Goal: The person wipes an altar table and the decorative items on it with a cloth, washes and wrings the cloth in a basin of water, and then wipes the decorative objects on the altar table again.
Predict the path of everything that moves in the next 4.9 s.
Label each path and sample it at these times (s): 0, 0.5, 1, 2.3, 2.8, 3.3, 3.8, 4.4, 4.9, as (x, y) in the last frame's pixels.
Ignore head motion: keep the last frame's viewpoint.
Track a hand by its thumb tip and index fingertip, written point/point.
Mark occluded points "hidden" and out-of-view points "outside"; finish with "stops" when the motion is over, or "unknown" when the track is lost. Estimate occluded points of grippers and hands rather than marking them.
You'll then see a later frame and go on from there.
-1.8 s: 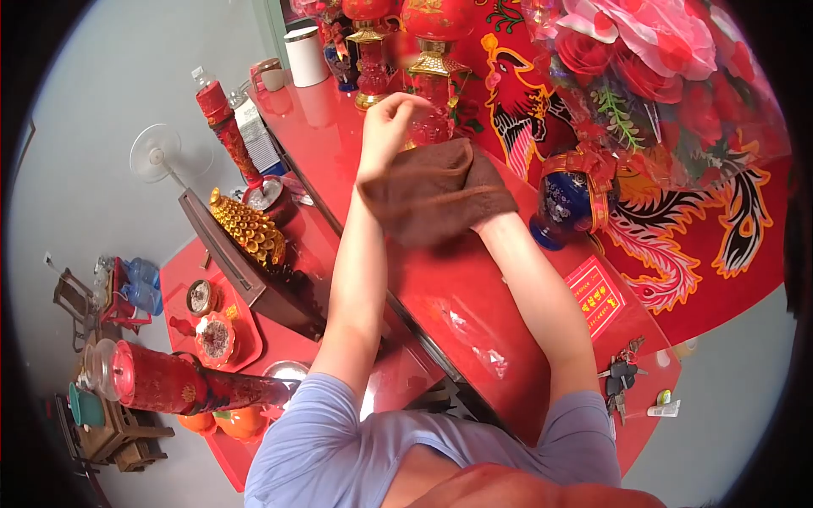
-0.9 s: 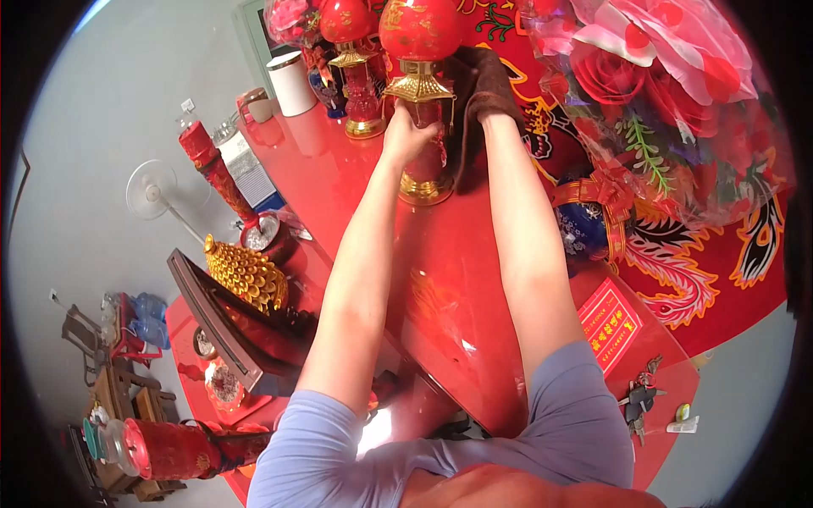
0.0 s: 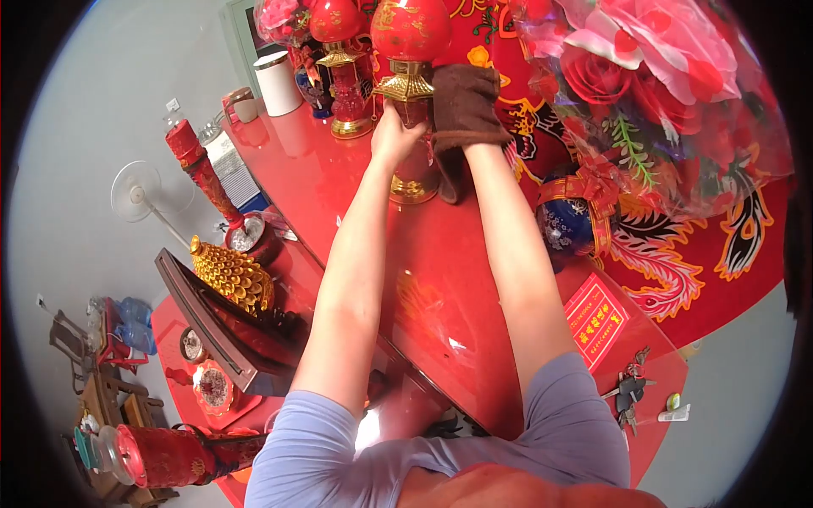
brown cleaning cloth: (465, 112) (469, 110) (452, 14) (466, 92) (348, 183) (409, 19) (386, 40) (380, 81) (355, 141)
red and gold altar lamp: (409, 94) (398, 94) (406, 84) (402, 85) (396, 90) (415, 143) (409, 129) (409, 148) (412, 91)
left hand: (427, 124)/(393, 99) (393, 129)/(380, 121) (421, 61)/(363, 46) (376, 78)/(378, 75) (350, 155)/(359, 138) (395, 19)/(381, 11) (389, 22)/(376, 15) (390, 51)/(372, 45) (377, 110)/(363, 95)
right hand: (458, 98)/(463, 103) (419, 131)/(431, 97) outside (420, 78)/(421, 68) (411, 21)/(409, 17) (452, 1)/outside outside/(443, 4) outside outside

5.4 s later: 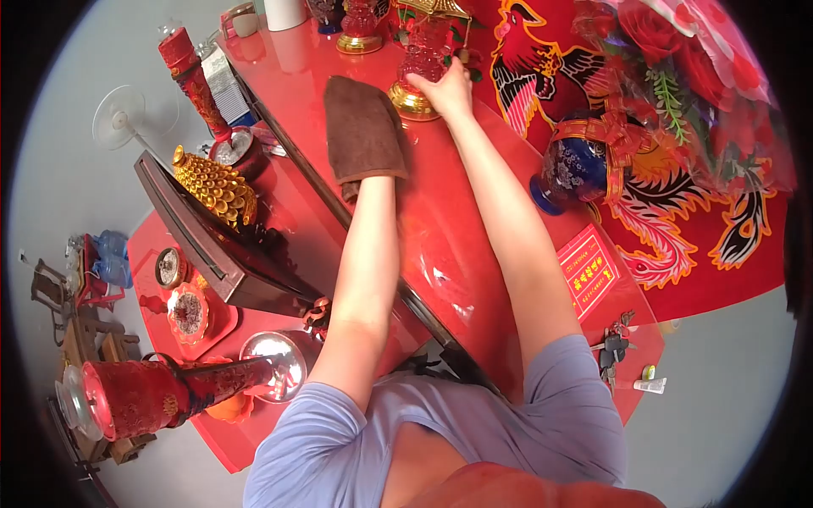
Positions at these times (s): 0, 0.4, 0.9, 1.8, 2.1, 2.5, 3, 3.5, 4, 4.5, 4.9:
brown cleaning cloth: (363, 132) (376, 135) (373, 135) (377, 136) (376, 135) (484, 163) (622, 333) (616, 212) (619, 163) (612, 189) (570, 219)
red and gold altar lamp: (428, 44) (431, 39) (486, 72) (513, 61) (513, 61) (523, 68) stops
blue vase with wrapped artificial roses: (579, 165) (579, 165) (579, 165) (579, 165) (579, 165) (579, 165) (579, 165) (581, 178) (594, 186) (587, 190) (591, 183)
left hand: (387, 107)/(376, 96) (400, 109)/(390, 98) (395, 108)/(387, 96) (393, 108)/(387, 96) (388, 104)/(383, 91) (541, 164)/(563, 141) (606, 147)/(600, 103) (637, 141)/(623, 114) (638, 152)/(615, 100) (640, 154)/(613, 94) (640, 153)/(610, 86)
right hand: (409, 79)/(451, 60) (401, 68)/(438, 54) (464, 87)/(479, 76) (483, 91)/(499, 81) (484, 99)/(524, 101) (518, 155)/(482, 156) (642, 278)/(619, 253) (618, 177)/(627, 159) (611, 113)/(612, 100) (598, 156)/(609, 138) (567, 216)/(576, 205)

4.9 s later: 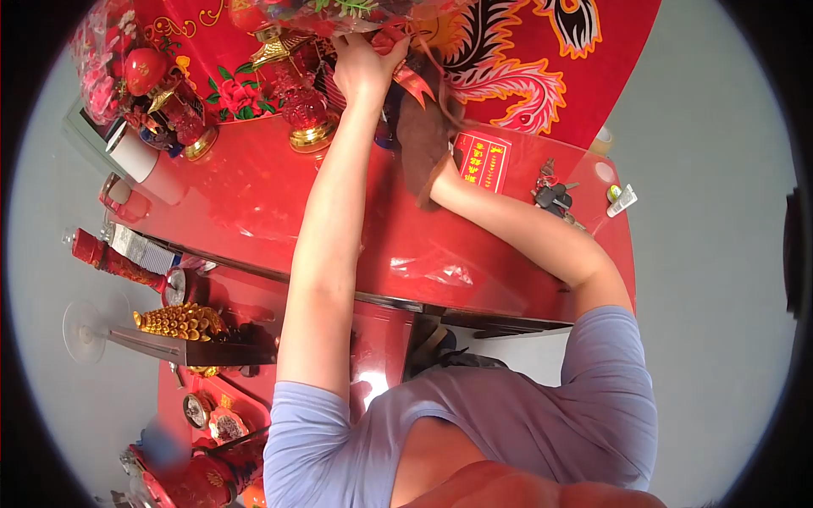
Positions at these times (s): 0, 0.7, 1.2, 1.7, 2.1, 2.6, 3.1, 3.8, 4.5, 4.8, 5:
brown cleaning cloth: (423, 137) (343, 255) (350, 227) (363, 142) (352, 132) (375, 138) (323, 111) (347, 91) (345, 160) (350, 187) (350, 198)
blue vase with wrapped artificial roses: (399, 99) (358, 108) (364, 108) (378, 85) (379, 82) (390, 70) (377, 89) (399, 91) (383, 95) (387, 101) (391, 97)
left hand: (411, 42)/(349, 24) (315, 230)/(340, 212) (343, 191)/(351, 173) (371, 110)/(362, 88) (381, 110)/(378, 79) (399, 115)/(387, 82) (344, 85)/(343, 55) (363, 77)/(359, 50) (362, 112)/(359, 84) (366, 162)/(365, 135) (369, 176)/(369, 149)
right hand: (420, 137)/(418, 123) (383, 225)/(372, 216) (355, 79)/(342, 69) (368, 51)/(336, 50) (400, 52)/(377, 37) (365, 44)/(377, 17) (364, 42)/(383, 16) (372, 39)/(387, 17) (368, 43)/(392, 14) (405, 67)/(420, 52) (442, 143)/(438, 122)

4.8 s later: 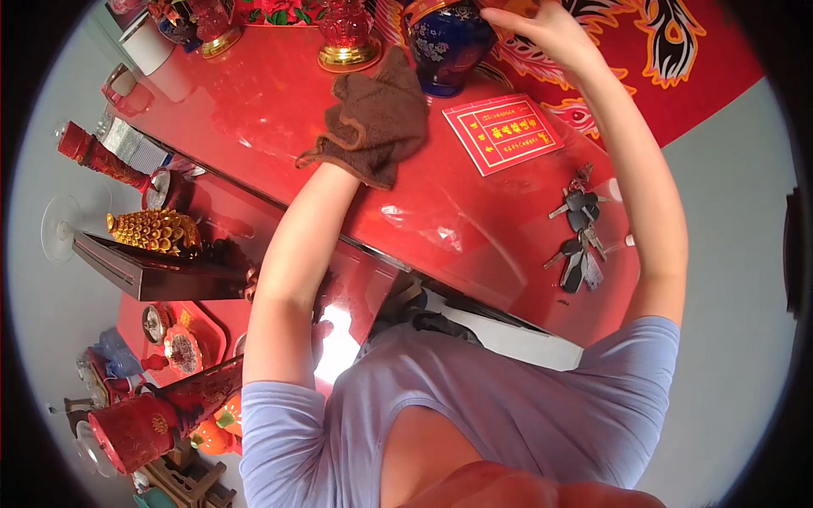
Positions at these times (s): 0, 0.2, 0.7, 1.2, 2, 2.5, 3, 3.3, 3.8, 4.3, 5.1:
brown cleaning cloth: (375, 122) (370, 134) (409, 145) (434, 196) (418, 197) (411, 193) (387, 166) (414, 123) (424, 131) (423, 197) (442, 219)
blue vase with wrapped artificial roses: (450, 41) (455, 39) (455, 39) (455, 39) (460, 35) (456, 34) outside (468, 1) (453, 17) (444, 25) (443, 27)
red booklet with yellow characters: (504, 132) (504, 132) (522, 176) (547, 161) stops
left hand: (401, 100)/(409, 70) (400, 116)/(409, 87) (465, 136)/(470, 121) (451, 7)/outside outside outside outside outside outside outside outside
right hand: (489, 12)/(504, 5) (492, 107)/(494, 84) (530, 163)/(538, 158) (391, 185)/(394, 124) (355, 198)/(348, 148) (354, 194)/(349, 141) (367, 130)/(384, 88) (398, 83)/(417, 49) (437, 95)/(469, 79) (415, 176)/(447, 137) (405, 216)/(431, 168)

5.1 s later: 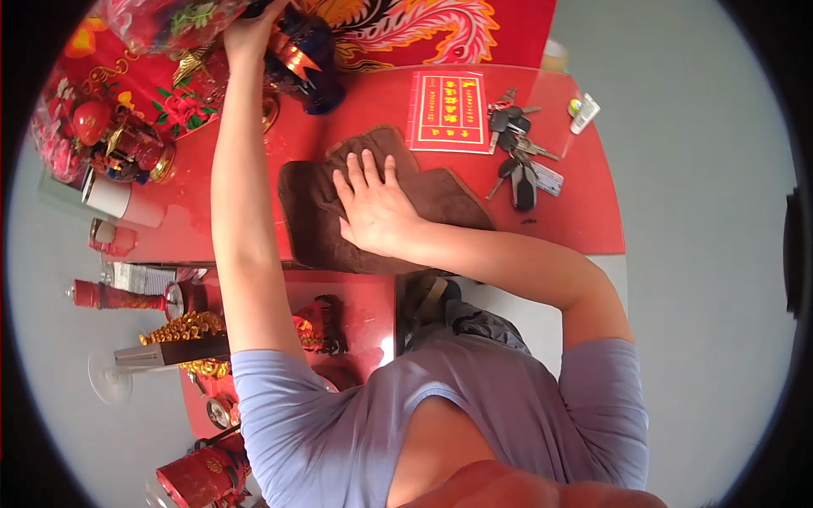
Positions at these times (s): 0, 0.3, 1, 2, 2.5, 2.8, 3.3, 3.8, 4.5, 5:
brown cleaning cloth: (375, 206) (391, 208) (350, 203) (346, 201) (354, 197) (347, 203) (369, 211) (348, 214) (389, 188) (444, 127)
red booklet with yellow characters: (448, 110) (448, 110) (448, 110) (448, 110) (448, 110) (448, 110) (448, 110) (433, 96) (471, 3) (431, 24)
bunch of keys with black fobs: (517, 150) (517, 150) (510, 156) (520, 146) (479, 133) (477, 122) (479, 110) (438, 115) (494, 13) (439, 66)
left hand: outside (256, 49)/(252, 52) (516, 170)/(504, 162) (536, 134)/(542, 118) (476, 114)/(480, 104) (474, 110)/(474, 106) (472, 79)/(472, 77) (409, 101)/(383, 88) outside (418, 20)/(403, 13)
right hand: (343, 220)/(343, 171) (344, 220)/(344, 172) (348, 223)/(343, 176) (346, 222)/(343, 176) (351, 218)/(342, 180) (347, 214)/(342, 178) (353, 215)/(344, 179) (346, 221)/(340, 178) (359, 168)/(351, 129) (441, 96)/(449, 67)

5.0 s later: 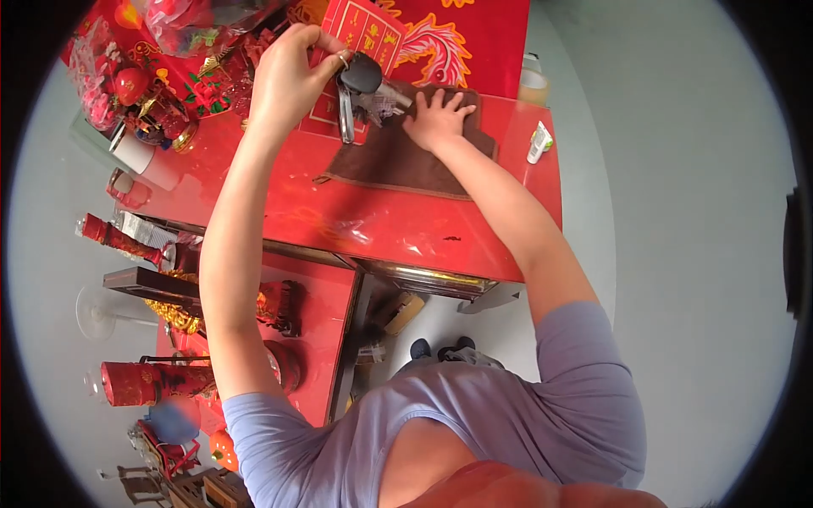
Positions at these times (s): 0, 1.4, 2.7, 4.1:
brown cleaning cloth: (409, 147) (576, 263) (535, 131) (530, 269)
red booklet with yellow characters: (353, 57) (386, 135) (384, 128) (384, 128)
bunch of keys with black fobs: (366, 91) (385, 144) (377, 145) (377, 145)
small white tube: (539, 142) (539, 142) (481, 85) (479, 133)
small round green container: (546, 144) (546, 144) (504, 96) (491, 138)
left hand: (340, 56)/(331, 50) (351, 133)/(357, 128) (506, 108)/(497, 89) (471, 172)/(450, 129)
right hand: (409, 118)/(424, 92) (610, 255)/(618, 240) (506, 149)/(495, 129) (539, 278)/(518, 257)

